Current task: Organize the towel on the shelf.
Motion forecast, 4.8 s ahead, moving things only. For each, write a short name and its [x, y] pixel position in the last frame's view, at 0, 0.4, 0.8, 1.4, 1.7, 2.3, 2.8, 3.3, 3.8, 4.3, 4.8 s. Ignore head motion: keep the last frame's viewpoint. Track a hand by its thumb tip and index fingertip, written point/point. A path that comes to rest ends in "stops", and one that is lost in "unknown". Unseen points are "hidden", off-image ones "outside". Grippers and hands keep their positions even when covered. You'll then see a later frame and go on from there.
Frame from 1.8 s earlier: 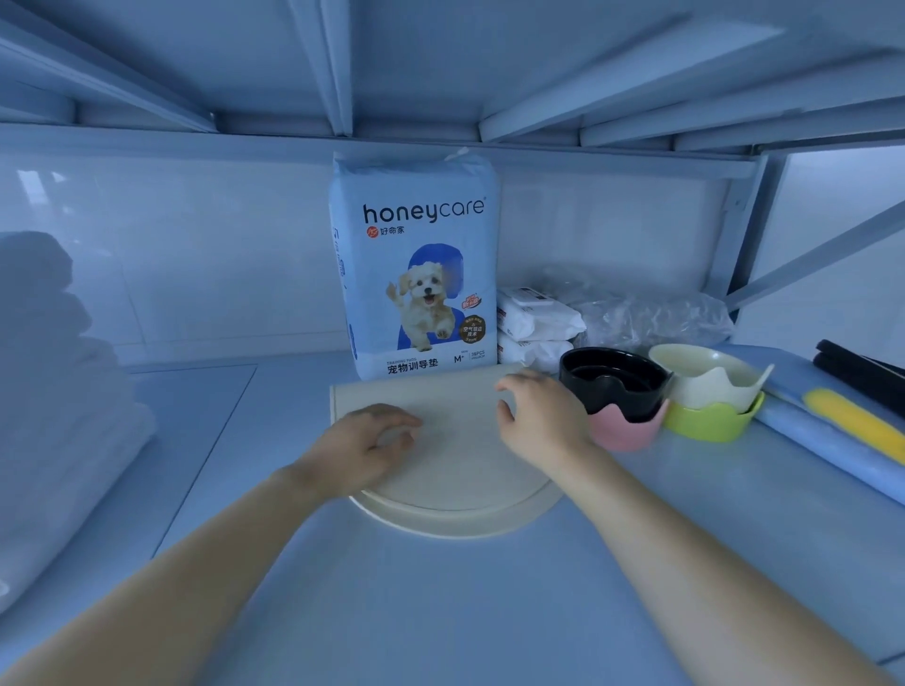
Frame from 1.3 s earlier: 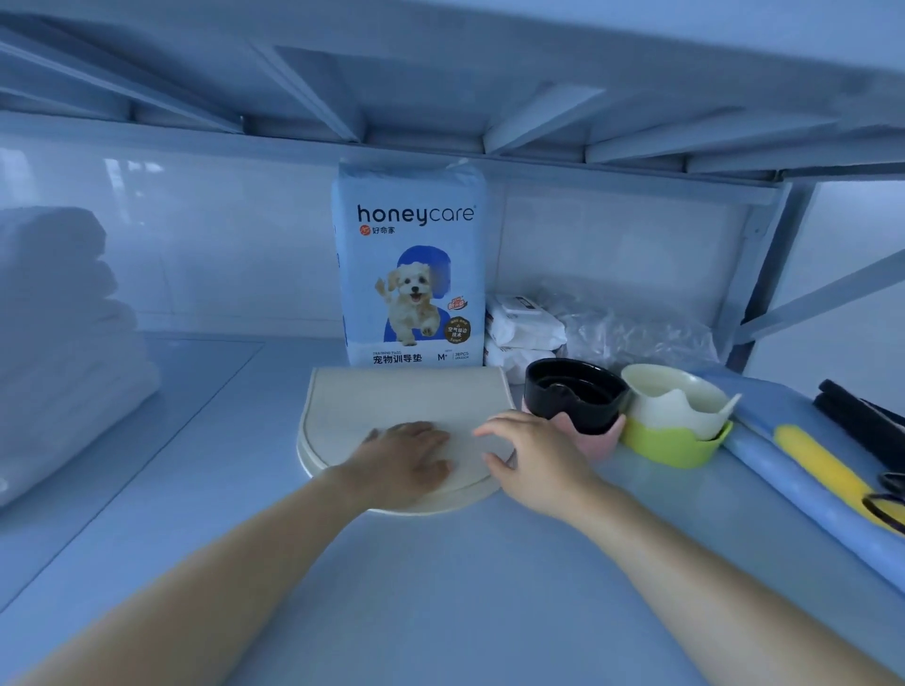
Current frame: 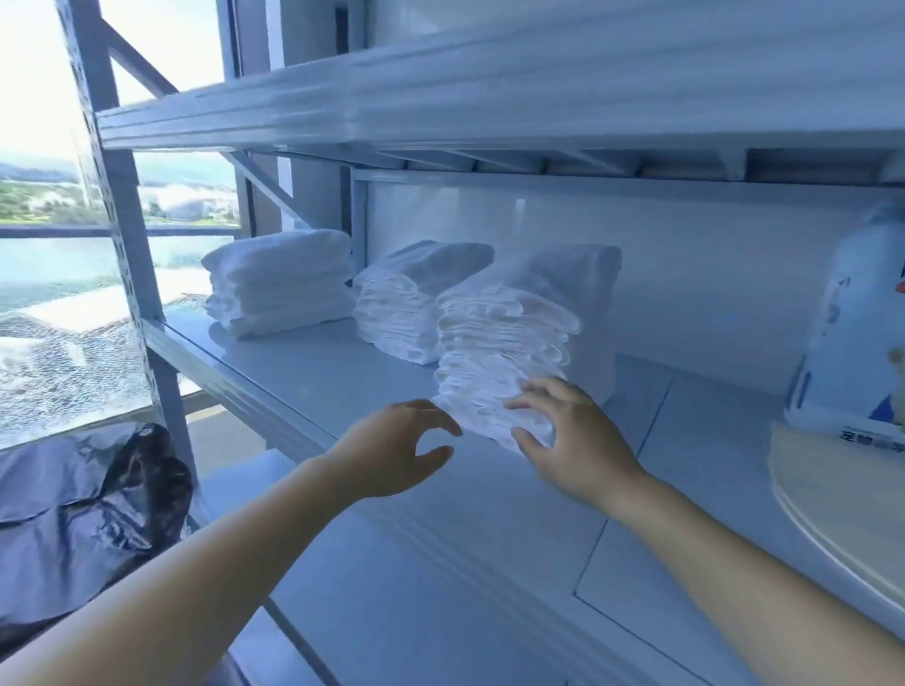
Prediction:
tall stack of folded white towels: [526, 339] [526, 339] [537, 352] [553, 336] [558, 328] [563, 321] [561, 315] [549, 311] stops
short stack of folded white towels: [410, 300] [410, 300] [410, 300] [410, 300] [410, 300] [410, 300] [410, 300] [410, 300] [410, 300] [413, 299] [439, 304]
left hand: [454, 447]/[464, 432] [418, 394]/[436, 357] [491, 396]/[502, 322] [515, 364]/[523, 302] [510, 348]/[533, 296] [516, 373]/[533, 341] [523, 370]/[537, 342] [463, 327]/[486, 306] [375, 309]/[382, 269] [383, 330]/[385, 270] [408, 330]/[409, 273]
right hand: [513, 423]/[501, 400] [490, 413]/[494, 342] [495, 400]/[504, 333] [525, 371]/[533, 318] [538, 367]/[544, 312] [559, 383]/[558, 340] [559, 389]/[557, 348] [498, 344]/[506, 317] [388, 315]/[407, 271] [396, 327]/[408, 275] [429, 325]/[441, 284]

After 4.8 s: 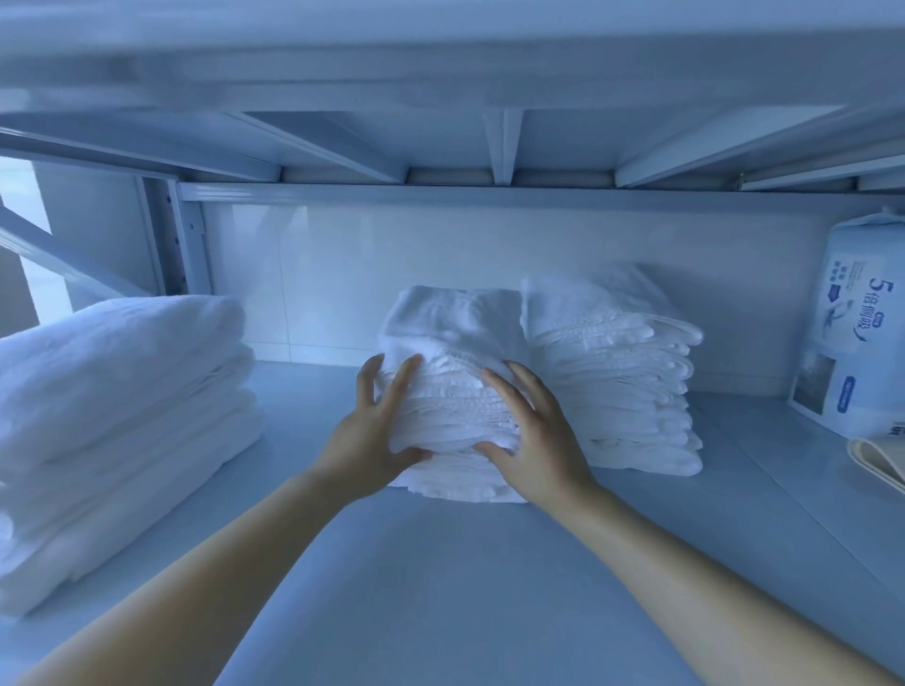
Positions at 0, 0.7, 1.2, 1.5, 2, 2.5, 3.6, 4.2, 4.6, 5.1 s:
short stack of folded white towels: [452, 392] [457, 378] [458, 363] [461, 361] [460, 359] [463, 368] stops
stack of thick folded white towels: [116, 431] [116, 431] [116, 431] [116, 431] [116, 431] [116, 431] [78, 409] [203, 384] [261, 374] [269, 369]
left hand: [425, 451]/[415, 358] [443, 450]/[426, 378] [436, 421]/[434, 361] [400, 417]/[385, 367] [399, 439]/[391, 385] [179, 422]/[180, 349] [103, 434]/[70, 399] [276, 478]/[258, 383] [317, 471]/[310, 375] [312, 461]/[291, 371]
right hand: [475, 438]/[483, 368] [478, 467]/[462, 400] [485, 451]/[469, 379] [473, 443]/[461, 383] [447, 429]/[442, 373] [234, 445]/[236, 373] [127, 500]/[151, 390] [309, 469]/[312, 387] [377, 468]/[376, 403] [384, 471]/[381, 409]

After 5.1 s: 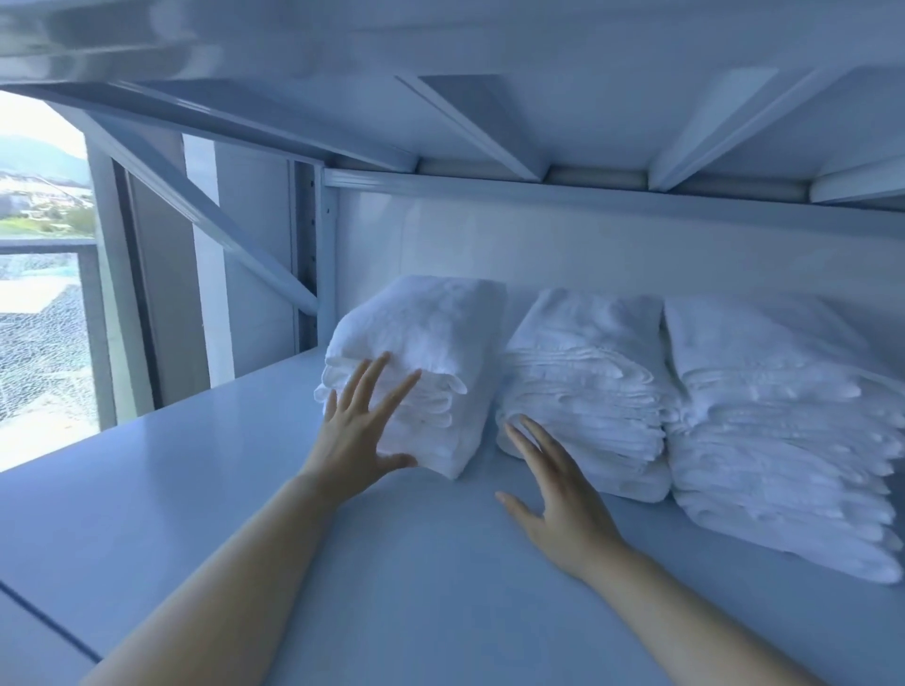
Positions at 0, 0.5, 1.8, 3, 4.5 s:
stack of thick folded white towels: [414, 371] [407, 366] [433, 359] [444, 356] [486, 377]
left hand: [419, 461]/[415, 367] [401, 443]/[371, 341] [409, 431]/[391, 346] [450, 414]/[460, 359] [746, 584]/[732, 579]
right hand: [496, 491]/[504, 424] [408, 448]/[417, 349] [441, 441]/[443, 369] [531, 485]/[528, 431] [824, 642]/[819, 600]

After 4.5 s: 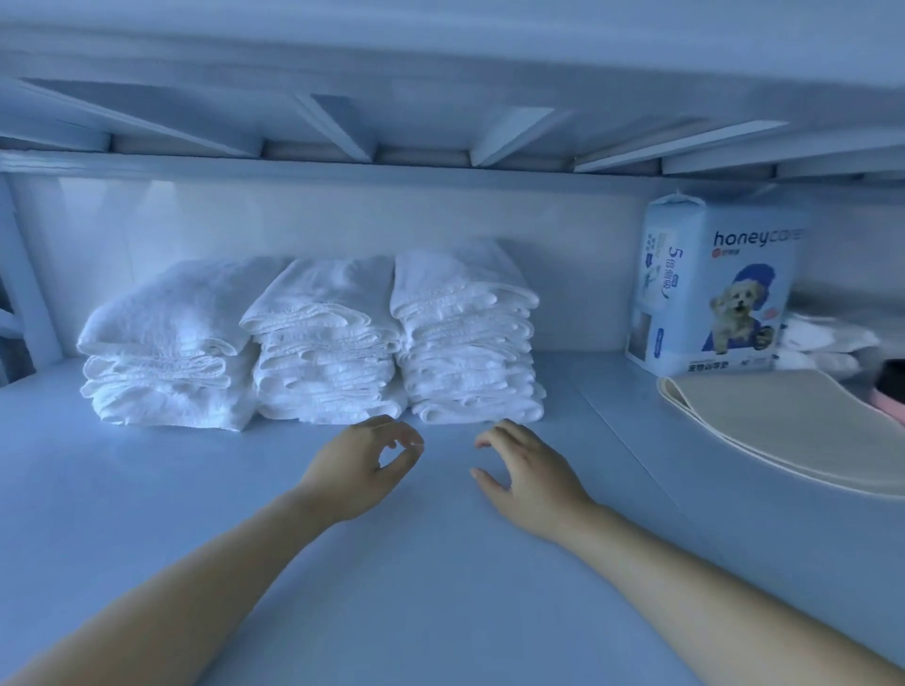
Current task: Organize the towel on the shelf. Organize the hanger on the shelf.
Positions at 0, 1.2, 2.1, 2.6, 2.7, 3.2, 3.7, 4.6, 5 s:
left hand: [420, 445]/[424, 448] outside outside outside outside outside outside outside outside
right hand: [474, 464]/[476, 440] outside outside outside outside outside outside outside outside

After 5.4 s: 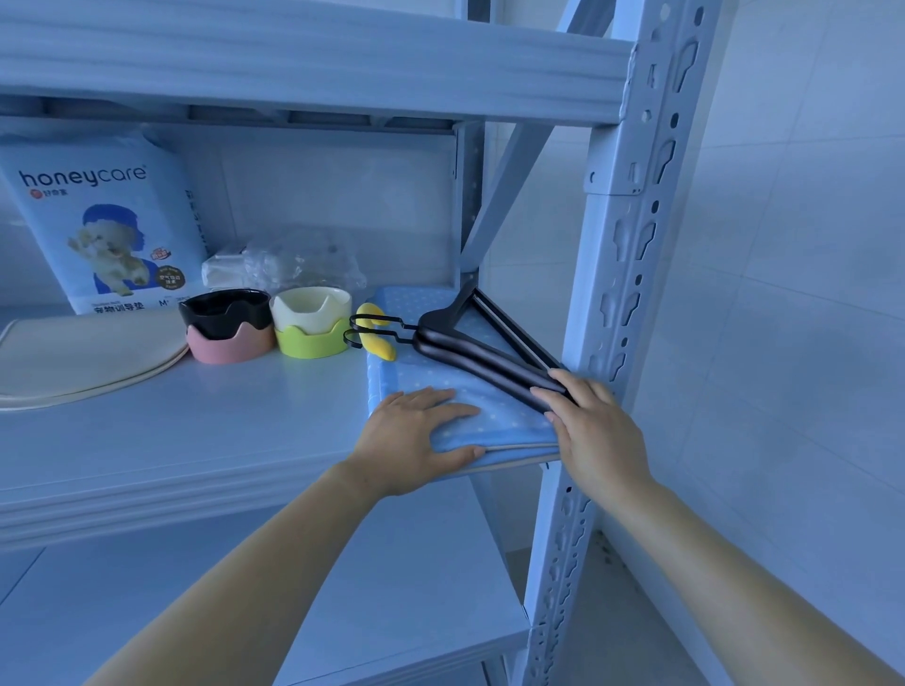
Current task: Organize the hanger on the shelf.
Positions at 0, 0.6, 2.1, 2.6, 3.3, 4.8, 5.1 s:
bunch of black hangers: [478, 351] [468, 338] [458, 331] [458, 322] [449, 314] [444, 308] [437, 307]
folded blue polka-dot mat: [455, 385] [451, 372] [450, 376] [451, 368] [444, 354] stops
left hand: [480, 449]/[479, 406] [471, 422]/[470, 388] [438, 379]/[442, 359] [438, 367]/[440, 350] [437, 354]/[436, 341] [428, 349]/[432, 338] [431, 351]/[433, 337]
right hand: [553, 414]/[537, 392] [545, 403]/[524, 377] [495, 355]/[483, 331] [488, 348]/[480, 321] [474, 339]/[471, 312] [481, 339]/[481, 316] [480, 336]/[480, 317]

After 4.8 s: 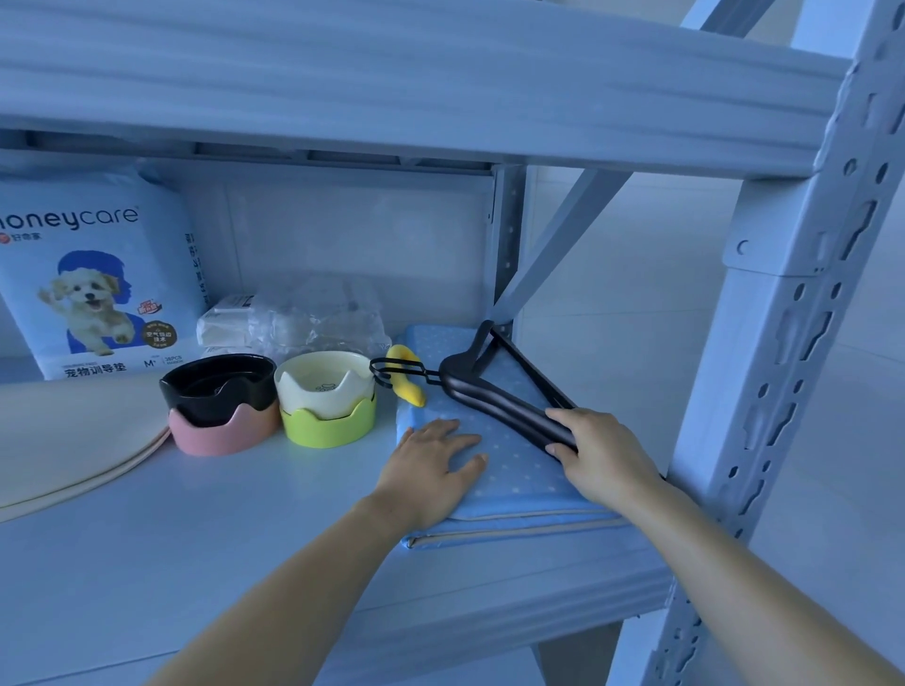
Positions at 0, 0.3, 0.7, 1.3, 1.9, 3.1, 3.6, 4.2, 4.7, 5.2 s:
bunch of black hangers: [498, 392] [489, 390] [503, 387] [508, 384] [500, 381] [478, 366] [464, 356] [470, 358] [469, 362] [468, 367]
left hand: [480, 451]/[481, 428] [483, 452]/[482, 427] [511, 425]/[514, 396] [526, 434]/[540, 399] [522, 429]/[534, 410] [498, 404]/[506, 395] [480, 394]/[487, 385] [486, 396]/[499, 359] [473, 425]/[489, 411] [483, 438]/[491, 416]
right hand: [548, 437]/[544, 403] [547, 433]/[543, 404] [569, 428]/[542, 408] [559, 445]/[551, 396] [553, 448]/[551, 407] [527, 431]/[529, 392] [510, 417]/[510, 383] stops

